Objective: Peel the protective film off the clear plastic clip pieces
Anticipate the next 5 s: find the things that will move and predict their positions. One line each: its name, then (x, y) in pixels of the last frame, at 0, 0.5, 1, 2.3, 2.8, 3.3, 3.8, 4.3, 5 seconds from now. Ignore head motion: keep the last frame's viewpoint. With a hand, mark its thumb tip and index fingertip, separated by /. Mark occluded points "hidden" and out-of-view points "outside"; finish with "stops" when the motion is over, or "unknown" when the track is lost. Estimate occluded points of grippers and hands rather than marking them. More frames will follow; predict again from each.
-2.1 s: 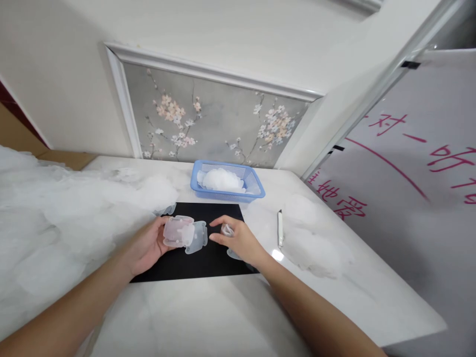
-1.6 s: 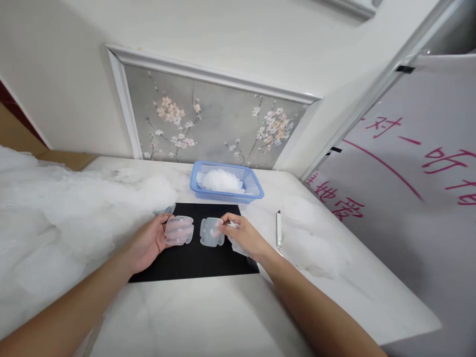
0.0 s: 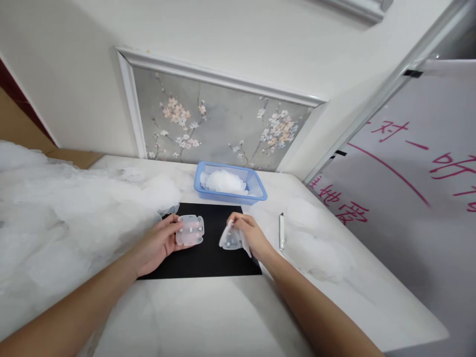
stack of clear plastic clip pieces: (242, 242) (234, 246) (225, 183) hidden hidden hidden hidden hidden hidden
bunch of clear plastic clip pieces: hidden hidden hidden (190, 228) (201, 225) (205, 226) (202, 223) (196, 216) (196, 216)
clear plastic clip piece: hidden hidden hidden hidden hidden hidden (208, 242) (224, 240) (224, 239)
clear plastic clip piece: hidden hidden hidden hidden hidden hidden hidden (199, 247) (194, 230)
left hand: (187, 222)/(180, 225) (181, 211)/(189, 219) (181, 217)/(192, 230) (177, 229)/(179, 219) (194, 236)/(196, 242) (197, 237)/(204, 223) (192, 239)/(196, 232) (200, 249)/(202, 232) (190, 225)/(190, 218)
right hand: (231, 220)/(231, 228) (215, 229)/(217, 222) (214, 171)/(220, 177) (207, 232)/(206, 221) (210, 234)/(213, 224) (215, 242)/(219, 238) (212, 247)/(220, 241) (229, 228)/(224, 227) (232, 214)/(223, 223)

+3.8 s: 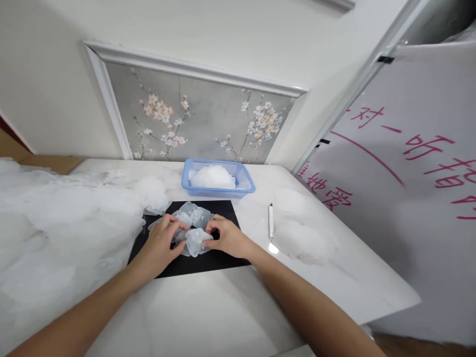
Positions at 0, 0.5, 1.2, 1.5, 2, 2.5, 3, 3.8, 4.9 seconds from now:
bunch of clear plastic clip pieces: (189, 222) (181, 216) stops
clear plastic clip piece: (198, 241) (213, 237) (213, 236) (214, 237) (209, 231) (213, 235) (212, 233) (215, 234) (233, 240)
clear plastic clip piece: hidden (189, 247) (182, 230) (186, 240) (186, 241) (186, 243) (187, 244) (181, 240) (204, 233)
left hand: (182, 240)/(186, 232) (190, 248)/(191, 231) (177, 226)/(178, 218) (181, 234)/(185, 222) (180, 235)/(186, 220) (171, 247)/(186, 221) (169, 252)/(191, 224) (179, 222)/(186, 227) (188, 238)/(192, 221)
right hand: (202, 245)/(210, 238) (217, 225)/(212, 225) (219, 211)/(212, 220) (217, 223)/(212, 219) (211, 230)/(215, 233) (218, 211)/(212, 222) (217, 229)/(210, 218) (211, 227)/(216, 226) (214, 218)/(218, 224)

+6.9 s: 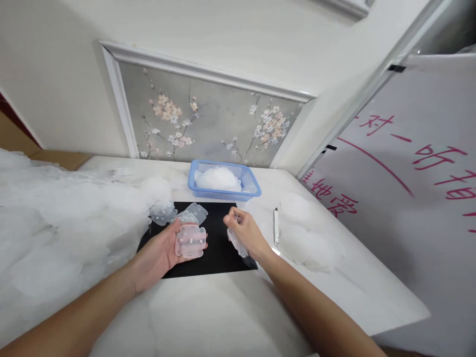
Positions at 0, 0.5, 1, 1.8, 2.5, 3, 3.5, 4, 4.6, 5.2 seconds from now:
clear plastic clip piece: (191, 241) (190, 241) (206, 233) (227, 242) hidden hidden hidden hidden hidden hidden
clear plastic clip piece: hidden hidden (182, 228) (188, 238) (211, 236) (211, 241) (216, 245) hidden hidden hidden
clear plastic clip piece: hidden hidden hidden (184, 218) (183, 223) (184, 226) (187, 230) (192, 231) (207, 230) (207, 236)
clear plastic clip piece: (196, 213) (196, 213) (196, 213) (196, 213) (196, 213) (196, 213) (196, 213) (196, 213) (196, 213) (185, 222)
stack of clear plastic clip pieces: (238, 241) (238, 244) (238, 247) (236, 246) (241, 252) (241, 249) (241, 250) (221, 242) (238, 252) (239, 254)
left hand: (181, 218)/(197, 225) (180, 214)/(199, 224) (186, 236)/(187, 222) (189, 226)/(189, 228) (186, 230)/(186, 222) (179, 230)/(184, 217) (187, 228)/(189, 218) (173, 210)/(192, 214) (189, 234)/(194, 221) (182, 227)/(180, 233)
right hand: (220, 214)/(233, 223) (201, 254)/(199, 246) (217, 227)/(213, 227) (217, 222)/(230, 230) (214, 224)/(215, 227) (215, 221)/(209, 225) (215, 222)/(214, 228) (204, 253)/(198, 226) (216, 222)/(221, 224) (214, 227)/(215, 227)

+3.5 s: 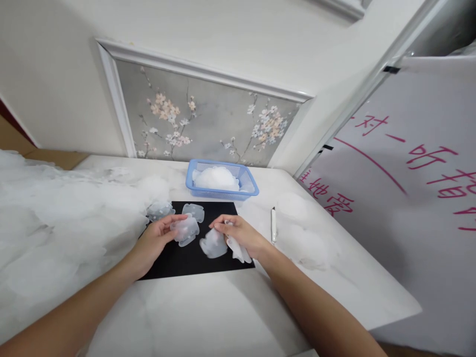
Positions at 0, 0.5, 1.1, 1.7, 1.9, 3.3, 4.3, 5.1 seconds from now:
clear plastic clip piece: (185, 230) (190, 231) (205, 230) (204, 235) (223, 237) hidden hidden hidden
clear plastic clip piece: (193, 212) (193, 212) (193, 212) (183, 221) (175, 228) (199, 233) hidden hidden
clear plastic clip piece: hidden hidden hidden hidden hidden (172, 219) (186, 235) (203, 233)
stack of clear plastic clip pieces: (239, 249) (218, 242) (236, 251) (237, 253) (232, 245) (232, 253) (228, 237) (235, 254)
left hand: (184, 228)/(187, 217) (171, 210)/(189, 213) (187, 234)/(192, 221) (180, 226)/(178, 232) (172, 215)/(169, 222) (171, 228)/(169, 234) (181, 220)/(186, 221) (163, 218)/(171, 210)
right hand: (213, 222)/(212, 228) (201, 252)/(196, 226) (213, 221)/(219, 223) (212, 226)/(213, 226) (217, 215)/(223, 227) (211, 234)/(203, 223) (214, 229)/(220, 229) (212, 231)/(208, 225)

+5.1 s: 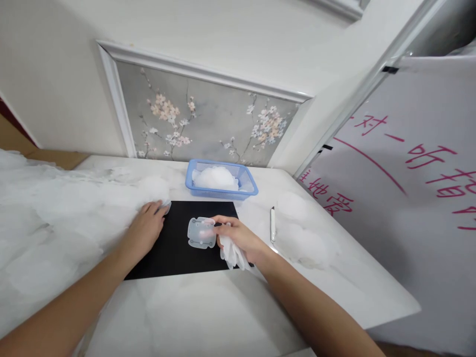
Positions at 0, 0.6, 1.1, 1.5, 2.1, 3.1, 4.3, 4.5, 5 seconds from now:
clear plastic clip piece: hidden (173, 216) (181, 235) (183, 236) (198, 235) (203, 231) (217, 247) hidden hidden
clear plastic clip piece: hidden hidden (169, 211) (169, 211) (174, 218) (177, 225) (198, 234) (199, 232) (200, 230)
stack of clear plastic clip pieces: (234, 253) (234, 249) (221, 238) (210, 247) (232, 253) stops
left hand: (163, 217)/(170, 210) (177, 226)/(177, 231) (176, 214)/(180, 218) (168, 207)/(186, 215) (175, 226)/(177, 214) (173, 212)/(169, 222) (178, 228)/(176, 228) (173, 222)/(171, 227) (170, 211)/(164, 221)
right hand: (211, 230)/(207, 225) (213, 226)/(211, 226) (213, 230)/(214, 227) (202, 246)/(187, 232) (209, 232)/(205, 227) (213, 228)/(209, 223) stops

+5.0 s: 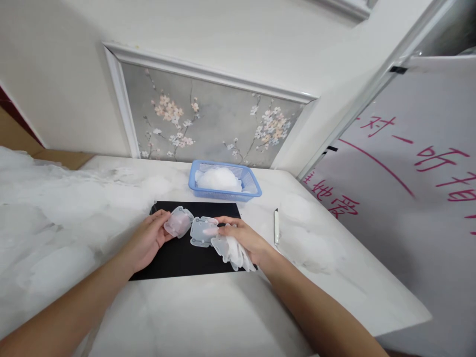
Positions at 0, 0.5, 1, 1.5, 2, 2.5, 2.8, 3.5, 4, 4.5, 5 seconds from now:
clear plastic clip piece: (178, 222) (186, 228) (207, 234) (208, 232) (209, 228) hidden hidden hidden hidden hidden hidden
stack of clear plastic clip pieces: (235, 252) (223, 243) (232, 252) (237, 251) (237, 248) (225, 177) (218, 177) hidden hidden hidden hidden
bunch of clear plastic clip pieces: hidden hidden hidden (133, 221) (159, 232) (166, 231) (165, 236) (164, 236) (161, 248) (169, 234) (180, 234)
clear plastic clip piece: hidden hidden hidden hidden hidden hidden (191, 169) (189, 185) (187, 201) (203, 236) (209, 236)
left hand: (174, 211)/(167, 221) (173, 212)/(177, 217) (182, 225)/(177, 230) (128, 216)/(129, 211) (156, 217)/(162, 209) (169, 225)/(170, 217) (166, 226)/(163, 219) (170, 217)/(167, 223) (158, 243)/(177, 231) (175, 216)/(177, 220) (182, 232)/(186, 233)
right hand: (216, 231)/(211, 223) (207, 237)/(210, 223) (213, 224)/(219, 230) (218, 224)/(224, 226) (219, 220)/(225, 223) (217, 163)/(221, 170) (205, 165)/(210, 165) (165, 185)/(160, 175) (187, 191)/(187, 195) (208, 222)/(205, 228) (213, 226)/(209, 224)

